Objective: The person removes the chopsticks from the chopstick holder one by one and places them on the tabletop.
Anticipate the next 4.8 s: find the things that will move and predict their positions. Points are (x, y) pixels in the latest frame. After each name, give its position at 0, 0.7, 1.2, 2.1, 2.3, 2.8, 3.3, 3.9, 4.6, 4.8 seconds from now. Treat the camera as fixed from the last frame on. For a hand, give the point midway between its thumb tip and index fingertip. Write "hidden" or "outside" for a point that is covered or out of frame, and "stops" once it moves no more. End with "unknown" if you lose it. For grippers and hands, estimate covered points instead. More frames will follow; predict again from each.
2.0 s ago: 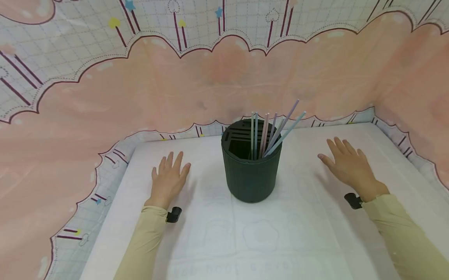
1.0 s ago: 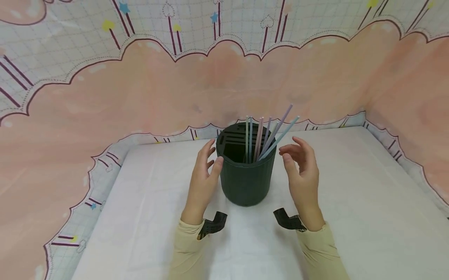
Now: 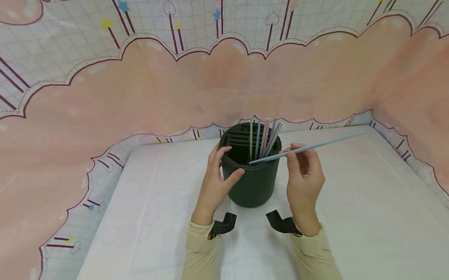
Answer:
blue straw-like chopstick: (306, 149) (344, 149) (312, 167) (306, 179) stops
green straw-like chopstick: hidden hidden hidden hidden hidden hidden (272, 145) (270, 151) (289, 154) (308, 152)
right hand: (285, 149) (333, 147) (307, 158) (303, 169) (305, 159) (293, 146) (273, 149) (261, 157) (284, 152) (301, 149)

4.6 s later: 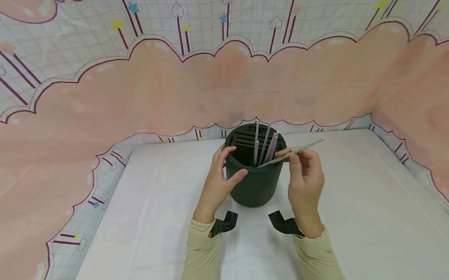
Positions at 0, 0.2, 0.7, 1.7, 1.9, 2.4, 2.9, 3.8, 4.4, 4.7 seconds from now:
green straw-like chopstick: (291, 153) (309, 151) (358, 146) (332, 173) (329, 178) (323, 182) (324, 187) stops
right hand: (286, 152) (303, 148) (364, 141) (331, 153) (325, 159) (317, 168) (318, 166) (290, 144) (259, 158) (254, 162)

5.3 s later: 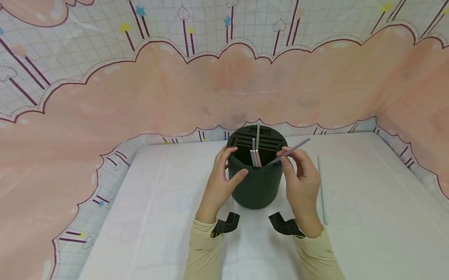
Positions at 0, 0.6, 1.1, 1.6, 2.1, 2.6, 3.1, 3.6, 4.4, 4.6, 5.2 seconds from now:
purple straw-like chopstick: (288, 152) (344, 151) (380, 155) (337, 161) (320, 169) (303, 183) stops
pink straw-like chopstick: hidden hidden hidden hidden hidden hidden hidden hidden (259, 158) (261, 156) (271, 155)
right hand: (277, 154) (346, 147) (375, 149) (339, 150) (321, 157) (302, 170) (298, 174) (303, 151) (254, 160) (255, 161) (264, 159)

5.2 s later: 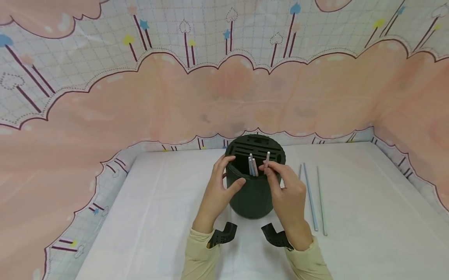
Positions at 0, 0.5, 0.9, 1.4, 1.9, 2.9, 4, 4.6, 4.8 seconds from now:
pink straw-like chopstick: (267, 163) (298, 163) (334, 159) (375, 161) (341, 181) (314, 195) (309, 195) stops
right hand: (260, 166) (292, 158) (340, 154) (383, 155) (352, 161) (313, 180) (312, 160) (275, 160) (257, 164)

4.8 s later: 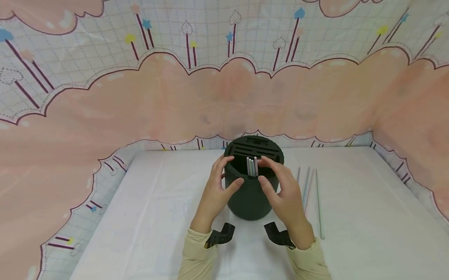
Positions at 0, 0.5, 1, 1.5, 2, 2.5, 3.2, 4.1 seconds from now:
pink straw-like chopstick: (256, 166) (256, 168) (280, 168) (331, 167) (372, 172) (348, 186) (333, 196) (325, 205)
right hand: (256, 168) (250, 175) (271, 168) (332, 162) (376, 165) (360, 166) (334, 179) (325, 180)

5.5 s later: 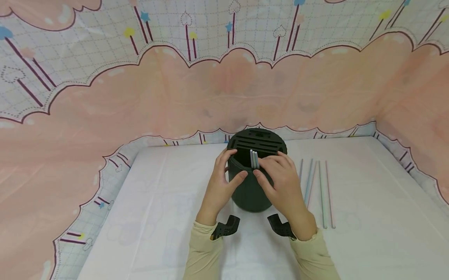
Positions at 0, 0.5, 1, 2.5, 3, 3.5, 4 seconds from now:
blue straw-like chopstick: (257, 160) (269, 153) (311, 155) (324, 171) (297, 189) (295, 192) (295, 193)
right hand: (251, 166) (260, 163) (301, 152) (324, 156) (294, 172) (289, 179) (301, 156)

